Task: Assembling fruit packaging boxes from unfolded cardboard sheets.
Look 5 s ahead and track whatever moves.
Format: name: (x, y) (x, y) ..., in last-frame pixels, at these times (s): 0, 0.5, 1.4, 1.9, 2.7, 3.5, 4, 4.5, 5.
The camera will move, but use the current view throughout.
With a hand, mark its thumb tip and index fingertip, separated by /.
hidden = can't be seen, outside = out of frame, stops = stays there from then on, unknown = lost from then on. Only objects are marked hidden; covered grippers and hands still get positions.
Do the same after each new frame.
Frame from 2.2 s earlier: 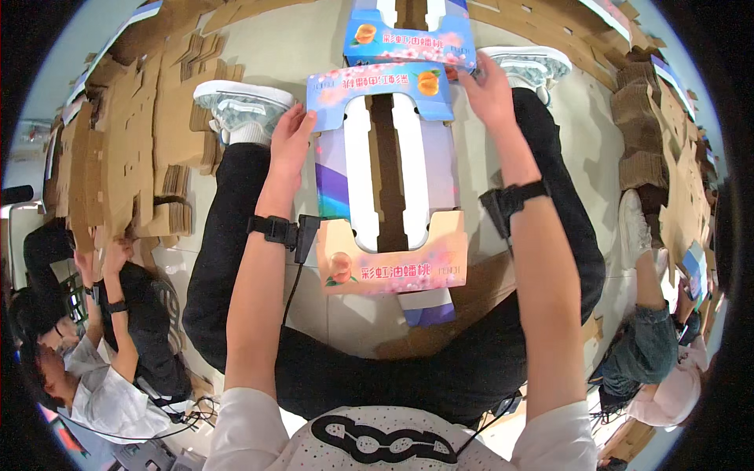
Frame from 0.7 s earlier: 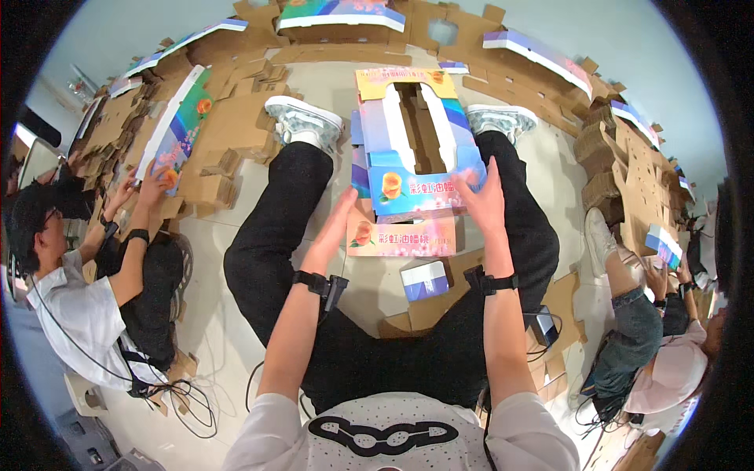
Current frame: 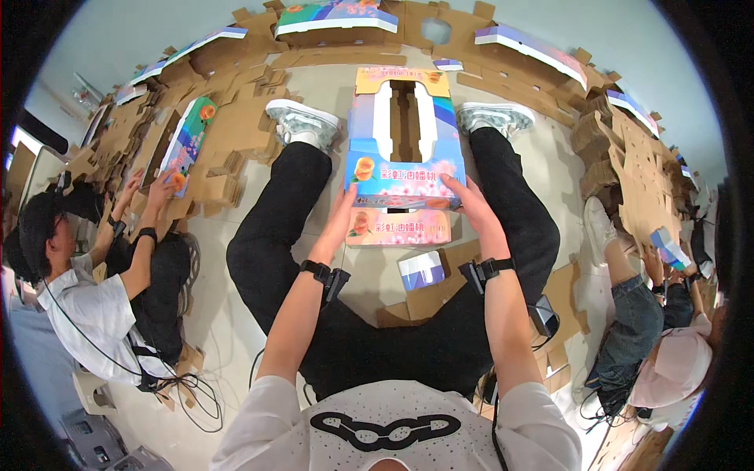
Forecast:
peach box with yellow and blue ends: (404, 132) (401, 112) (403, 131) (407, 140) (419, 127) (395, 161) (391, 140) (376, 133) (391, 135)
peach box with orange and blue ends: (398, 221) (396, 186) stops
left hand: (351, 184)/(355, 178) (344, 153)/(351, 153) (387, 172)/(381, 164) (415, 288)/(435, 268) (330, 144)/(337, 165) (278, 151)/(301, 150) (288, 150)/(310, 152) (391, 194)/(394, 206) (334, 162)/(340, 161)
right hand: (445, 177)/(450, 175) (438, 165)/(445, 161) (446, 168)/(450, 172) (451, 164)/(453, 168) (486, 153)/(476, 153) (491, 155)/(483, 156) (527, 149)/(501, 146) (453, 165)/(462, 158) (448, 162)/(448, 166)

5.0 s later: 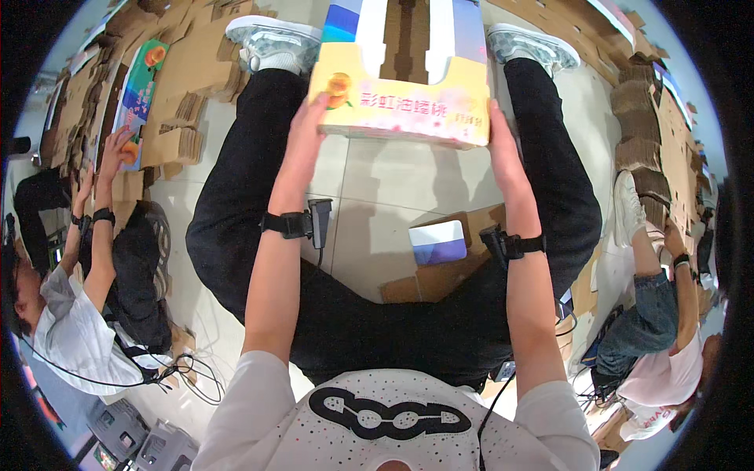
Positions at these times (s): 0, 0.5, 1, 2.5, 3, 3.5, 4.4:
peach box with yellow and blue ends: (404, 59) (413, 68) (420, 63) (424, 85) (424, 85) (424, 85) (442, 89)
left hand: (319, 97)/(328, 92) (310, 106)/(329, 107) (290, 88)/(324, 77) (325, 104)/(318, 78) (337, 90)/(330, 75) (281, 80)/(282, 73) (363, 119)/(344, 98)
right hand: (484, 105)/(478, 105) (466, 137)/(470, 124) (507, 102)/(498, 93) (502, 128)/(510, 124) (334, 213)/(312, 227) (335, 205)/(295, 218) (567, 136)/(563, 135)

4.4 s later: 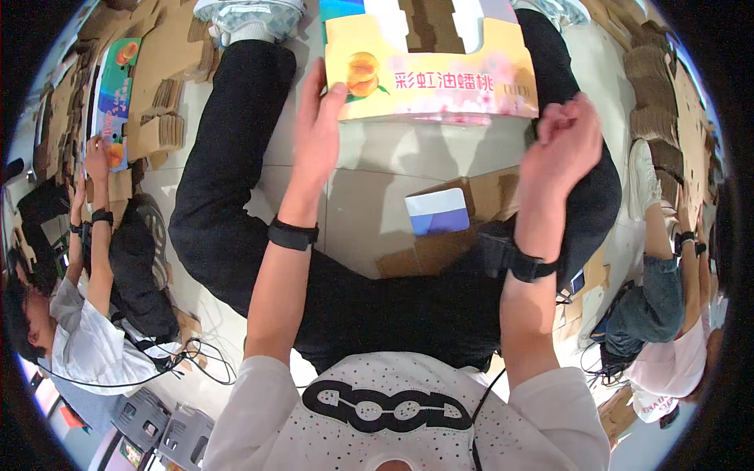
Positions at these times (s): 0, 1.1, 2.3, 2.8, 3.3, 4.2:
peach box with yellow and blue ends: (428, 41) (384, 60) (415, 46) (385, 71) (399, 50) (389, 29)
left hand: (339, 82)/(321, 61) (285, 81)/(297, 59) (268, 77)/(280, 74) (217, 92)/(244, 79) (233, 92)/(245, 78) (482, 197)/(497, 189)
right hand: (582, 97)/(577, 96) (457, 107)/(457, 97) (514, 80)/(502, 76) (542, 83)/(520, 83) (569, 89)/(552, 81) (533, 48)/(537, 36)

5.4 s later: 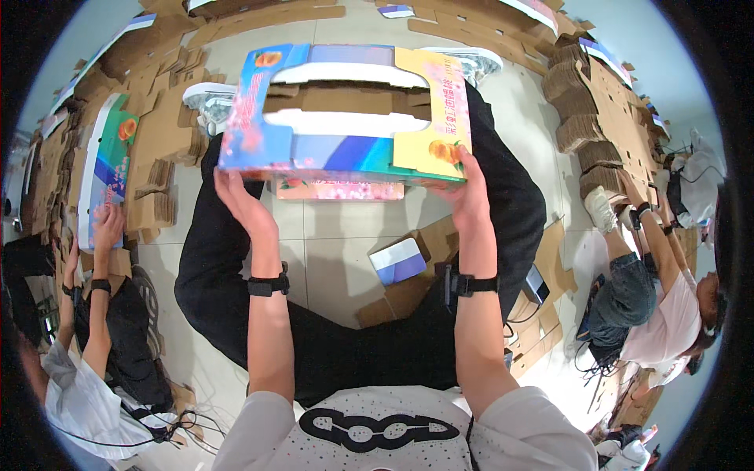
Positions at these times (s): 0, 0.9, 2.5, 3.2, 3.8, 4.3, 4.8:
peach box with yellow and blue ends: (350, 112) (329, 116) (430, 83) (539, 144) (524, 138) stops
peach box with orange and blue ends: (339, 186) (339, 186) (339, 186) (354, 132) (348, 138) (352, 122) (354, 128)
left hand: (232, 171)/(220, 165) (246, 148)/(270, 137) (310, 173)/(293, 152) (319, 184)/(291, 156) (319, 188)/(289, 164) (313, 180)/(294, 165) (288, 86)/(288, 91)
right hand: (462, 149)/(441, 148) (407, 171)/(401, 162) (514, 143)/(494, 139) (573, 191)/(563, 191) (552, 57)/(536, 57) (415, 69)/(421, 65) (414, 79)/(414, 88)

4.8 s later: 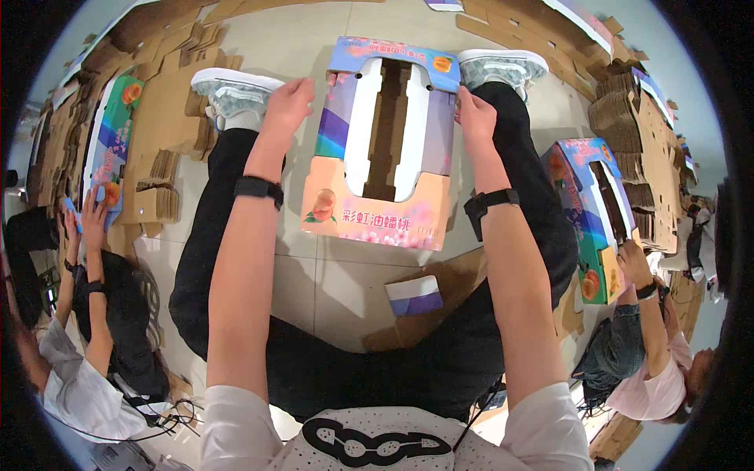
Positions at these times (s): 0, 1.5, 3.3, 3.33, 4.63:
peach box with orange and blue ends: (385, 139) (378, 146) (369, 143) stops
left hand: (311, 79)/(311, 83) (330, 82)/(317, 78) (321, 110)/(304, 85) (320, 107)/(301, 83) (312, 92)/(305, 86)
right hand: (459, 88)/(457, 97) (439, 100)/(447, 92) (419, 113)/(430, 93) (420, 111)/(434, 91) (427, 96)/(429, 86)

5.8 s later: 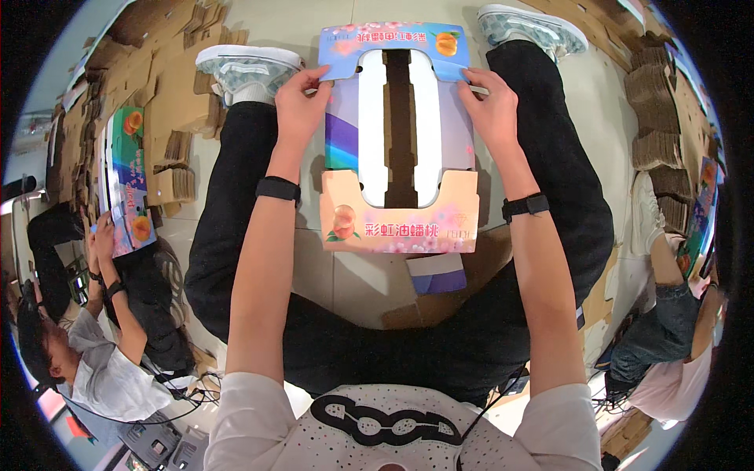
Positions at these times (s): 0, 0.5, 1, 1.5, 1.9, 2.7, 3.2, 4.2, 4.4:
left hand: (327, 86)/(327, 72) (336, 95)/(329, 75) (342, 90)/(324, 83) (330, 148)/(308, 134) (328, 153)/(322, 144) (300, 153)/(322, 149) (331, 154)/(339, 154) (324, 149)/(326, 143) (314, 142)/(304, 131)
right hand: (463, 84)/(467, 74) (463, 84)/(470, 67) (453, 89)/(469, 66) (475, 106)/(494, 87) (489, 132)/(483, 126) (460, 147)/(463, 140) (448, 152)/(460, 144) (450, 157)/(465, 137) (458, 152)/(479, 130)

